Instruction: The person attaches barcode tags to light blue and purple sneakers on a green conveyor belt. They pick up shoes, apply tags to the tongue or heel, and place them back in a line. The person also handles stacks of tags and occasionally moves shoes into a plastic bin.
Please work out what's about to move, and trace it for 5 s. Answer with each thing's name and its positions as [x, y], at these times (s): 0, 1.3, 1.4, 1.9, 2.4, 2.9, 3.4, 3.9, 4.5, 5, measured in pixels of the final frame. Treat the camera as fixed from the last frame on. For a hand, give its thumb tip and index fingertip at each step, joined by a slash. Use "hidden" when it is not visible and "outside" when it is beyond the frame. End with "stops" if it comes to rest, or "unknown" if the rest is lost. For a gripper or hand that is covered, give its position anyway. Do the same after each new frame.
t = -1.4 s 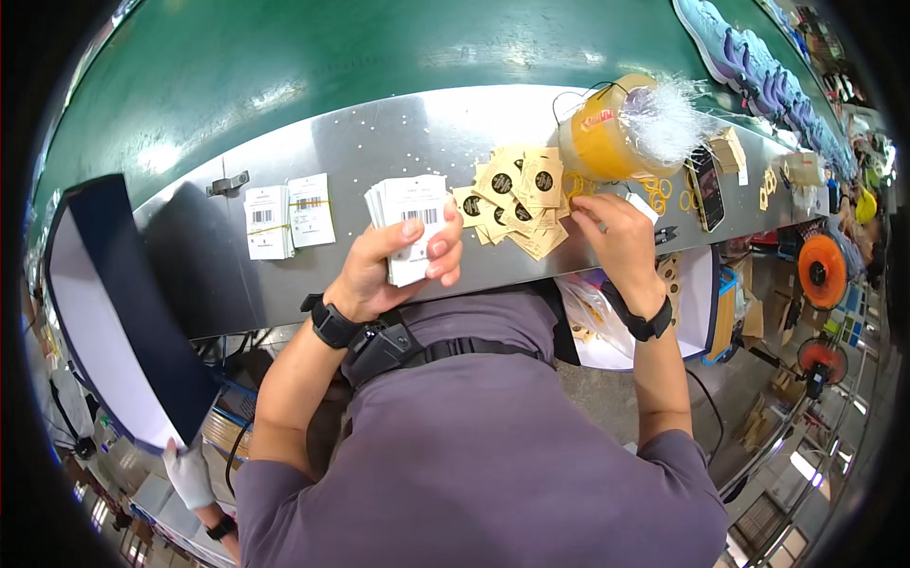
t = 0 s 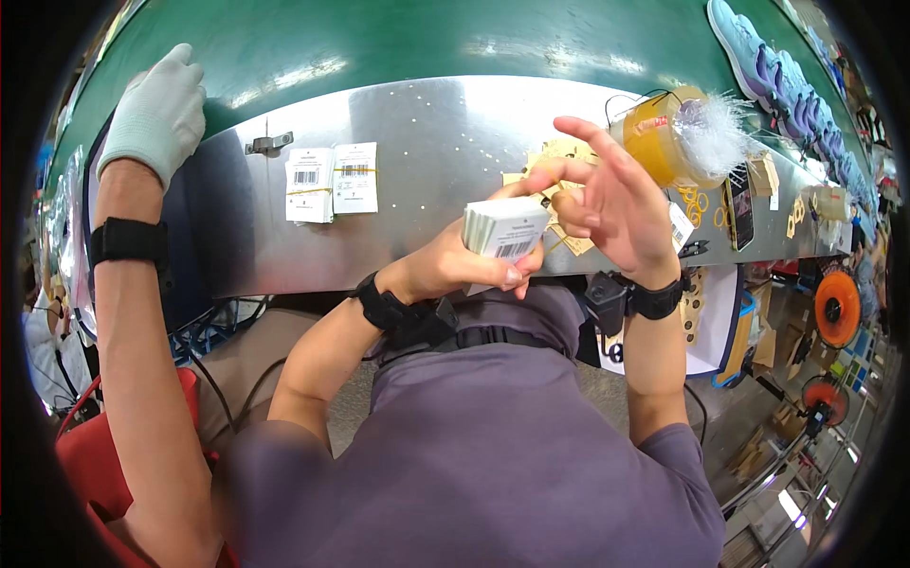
stack of white barcode tags: [505, 234] [440, 197] [444, 199] [446, 228] [361, 181] [370, 178] stops
stack of white barcode tags: [355, 177] [355, 177] [355, 177] [355, 177] hidden hidden hidden hidden [317, 159] [357, 93]
thin bunch of white barcode tags: hidden hidden hidden hidden hidden hidden hidden [837, 216] [759, 199] [581, 151]
yellow rubber band: [549, 203] [489, 212] [466, 202] [436, 194] [406, 188] [379, 182] stops
left hand: [524, 272]/[559, 203] [438, 211]/[492, 142] [433, 209]/[492, 148] [451, 201]/[467, 188] [259, 148]/[257, 120] [283, 126]/[291, 109] [274, 206]/[274, 191] [324, 204]/[339, 148] [317, 187]/[314, 130] [350, 129]/[361, 64]
right hand: [605, 147]/[557, 123] [541, 250]/[536, 204] [530, 236]/[536, 183] [457, 259]/[437, 164] [370, 219]/[377, 128] [759, 198]/[756, 205] [752, 184]/[755, 187] [834, 214]/[838, 217] [746, 203]/[782, 172] [588, 129]/[618, 97]

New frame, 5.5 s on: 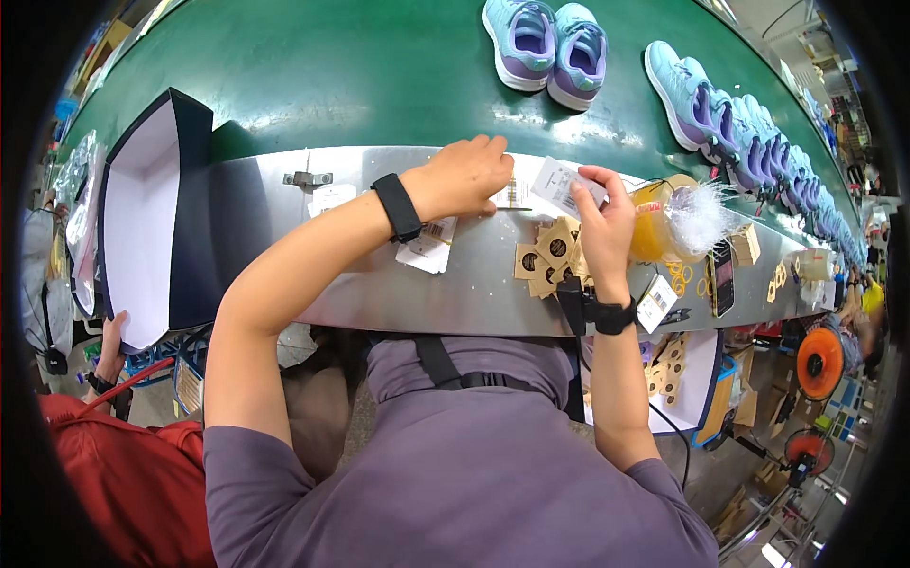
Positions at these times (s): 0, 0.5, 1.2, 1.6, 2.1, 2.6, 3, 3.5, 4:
stack of white barcode tags: [512, 192] [492, 188] [530, 215] [523, 200] [514, 197] [517, 192] [525, 194] [547, 223] [548, 267]
thin bunch of white barcode tags: [567, 187] [520, 207] [536, 214] [531, 200] [522, 199] [523, 194] hidden hidden hidden
left hand: [486, 201]/[496, 170] [476, 185]/[490, 165] [511, 189]/[508, 186] [503, 190]/[494, 192] [503, 191]/[506, 175] [485, 207]/[485, 176] [489, 200]/[493, 181] [546, 181]/[525, 164] [544, 263]/[573, 268]
right hand: [577, 184]/[579, 173] [534, 200]/[541, 193] [541, 201]/[541, 192] [539, 189]/[534, 181] [524, 187]/[534, 178] [549, 211]/[535, 173] [538, 218]/[535, 180] [565, 252]/[571, 198] [576, 300]/[580, 287]

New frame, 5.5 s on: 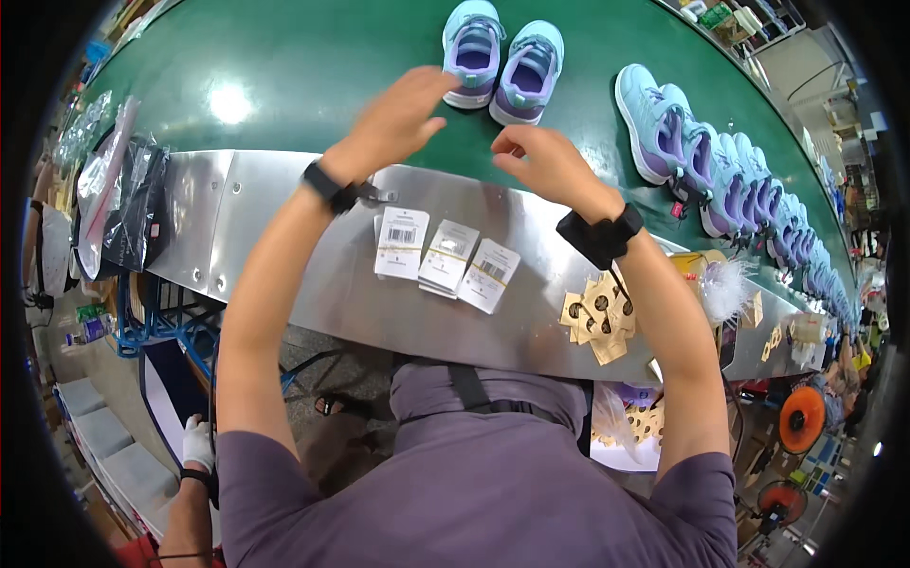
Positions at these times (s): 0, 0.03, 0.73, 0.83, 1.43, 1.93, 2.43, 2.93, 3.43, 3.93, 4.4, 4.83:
light blue and purple sneaker: [472, 53] [472, 53] [440, 11] [439, 11] [427, 27] [429, 43] [415, 42] [409, 34] [386, 21] [368, 29] [367, 33] [352, 35]
light blue and purple sneaker: [528, 74] [528, 74] [528, 74] [528, 74] [528, 74] [528, 74] [528, 74] [478, 44] [456, 29] [428, 50] [416, 48] [395, 51]
pair of light blue and purple sneakers: [657, 125] [657, 125] [657, 125] [657, 125] [657, 125] [657, 125] [657, 125] [657, 125] [657, 125] [657, 125] [569, 83] [827, 356]
left hand: [433, 122]/[442, 97] [448, 106]/[458, 82] [437, 14]/[447, 10] [436, 13]/[447, 9] [423, 42]/[434, 34] [426, 84]/[434, 68] [397, 73]/[422, 56] [403, 77]/[424, 26] [375, 108]/[405, 80] [415, 105]/[414, 70] [410, 88]/[393, 68] [386, 82]/[366, 59]
right hand: [500, 162]/[503, 152] [502, 155]/[504, 148] [461, 38]/[462, 32] [458, 38]/[462, 32] [492, 56]/[495, 53] [553, 152]/[553, 148] [556, 142]/[557, 146] [445, 86]/[445, 67] [425, 116]/[416, 90] [536, 135]/[535, 107] [579, 129]/[602, 117] [861, 333]/[853, 307]

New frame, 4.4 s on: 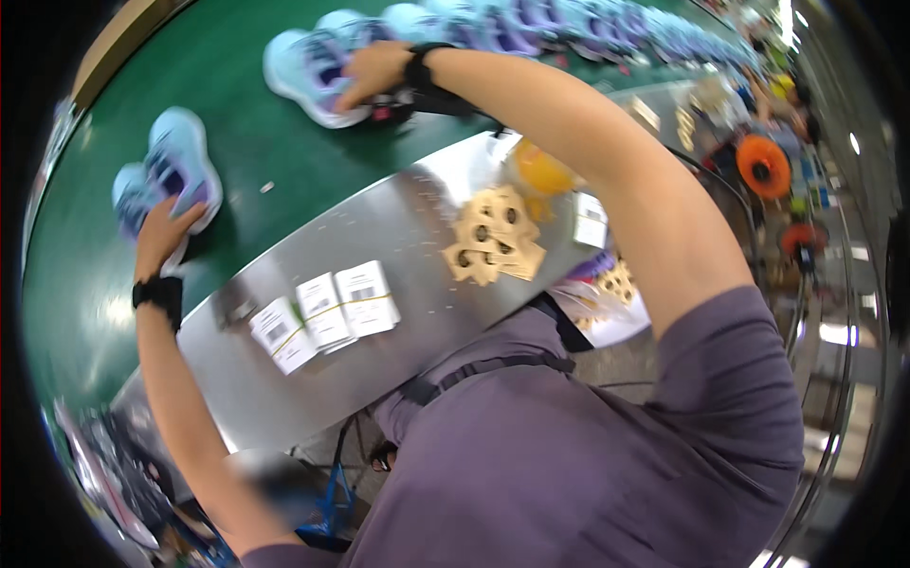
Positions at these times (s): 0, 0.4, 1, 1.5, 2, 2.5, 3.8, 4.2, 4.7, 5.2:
light blue and purple sneaker: [139, 199] [134, 208] [126, 208] [134, 37] [665, 279] [636, 260] hidden hidden hidden hidden
light blue and purple sneaker: [185, 166] [183, 179] [168, 187] [225, 35] [726, 310] [689, 271] hidden hidden hidden hidden
pair of light blue and purple sneakers: [330, 68] [746, 122] [646, 278] [613, 287] [603, 292] [594, 297] hidden hidden hidden hidden
pair of light blue and purple sneakers: [441, 28] [441, 28] [441, 28] [441, 28] [441, 28] [441, 28] [381, 66] [349, 79] [350, 75] [329, 74]
pair of light blue and purple sneakers: [511, 23] [511, 23] [511, 23] [511, 23] [511, 23] [511, 23] [459, 15] [419, 21] [545, 119] [662, 267]
left hand: [200, 207]/[181, 200] [184, 217]/[160, 210] [165, 224]/[141, 217] [157, 211]/[129, 164] [695, 345]/[666, 308] [678, 308]/[669, 281] [466, 105]/[433, 81] [437, 108]/[403, 98] [430, 103]/[397, 89] [401, 109]/[383, 105]
right hand: [339, 115]/[359, 82] [759, 76]/[731, 56] [657, 320]/[664, 298] [645, 298]/[643, 285] [722, 302]/[708, 297] [684, 289]/[681, 269] [500, 67]/[487, 38] [460, 64]/[455, 39] [629, 108]/[618, 94] [661, 324]/[670, 299]

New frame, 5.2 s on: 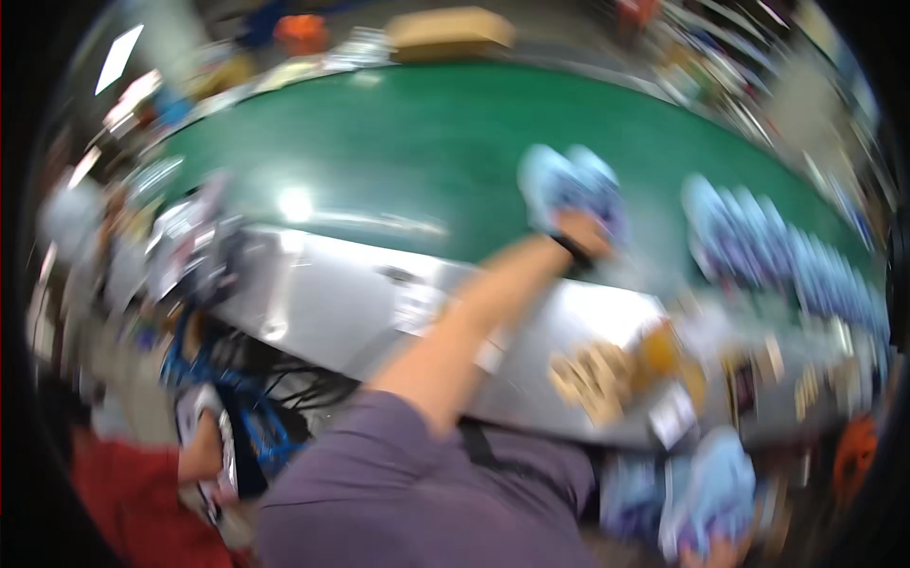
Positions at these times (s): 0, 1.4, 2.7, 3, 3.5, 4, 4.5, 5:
pair of light blue and purple sneakers: [573, 196] [555, 200] [515, 198] [516, 196] [551, 163] [856, 322] [734, 498] [713, 500]
pair of light blue and purple sneakers: [708, 494] [647, 494] stops
left hand: [604, 255]/[594, 245] [584, 254]/[571, 226] [449, 238]/[442, 208] [437, 233]/[440, 216] [425, 235]/[433, 219] [403, 223]/[402, 215] [402, 185]/[406, 178] [432, 204]/[433, 201]
right hand: [671, 544]/[694, 529] [609, 541]/[631, 525] [539, 263]/[537, 229] [503, 251]/[521, 228] [561, 152]/[586, 167] unknown

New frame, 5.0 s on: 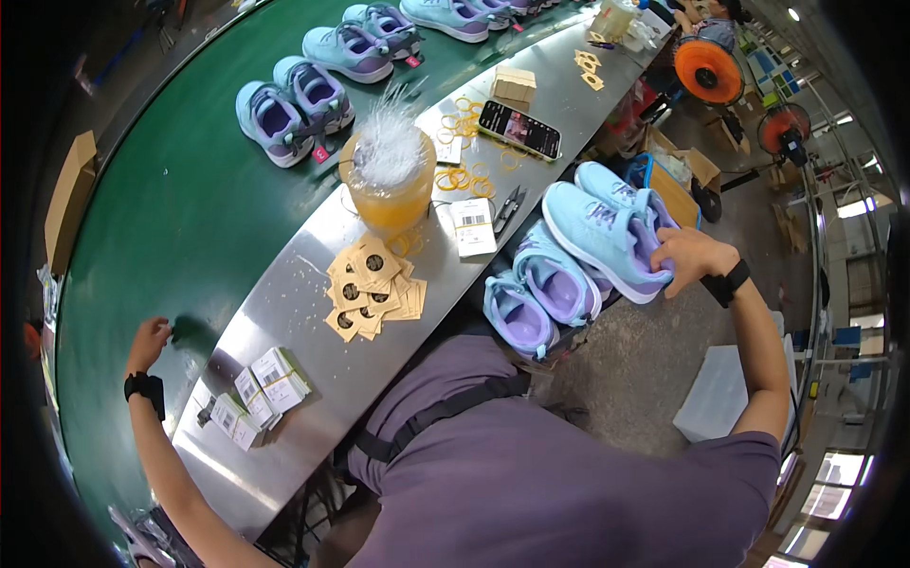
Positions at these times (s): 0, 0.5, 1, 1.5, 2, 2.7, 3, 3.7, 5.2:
pair of light blue and purple sneakers: [361, 44] [361, 44] [361, 44] [342, 54] [388, 47] [374, 53] [370, 58] [353, 80] [333, 93]
left hand: [165, 328]/[165, 323] [184, 324]/[167, 302] [205, 328]/[165, 299] [208, 349]/[163, 317] [205, 352]/[160, 328] [200, 361]/[156, 338] [198, 366]/[155, 342] [196, 378]/[154, 354] [188, 381]/[149, 373]
right hand: [672, 297]/[660, 270] [658, 212]/[640, 176] [396, 48]/[382, 36] [387, 43]/[391, 31] [406, 45]/[414, 34] [399, 52]/[415, 40] [398, 55]/[414, 43] [378, 83]/[395, 67] [354, 97]/[372, 81]

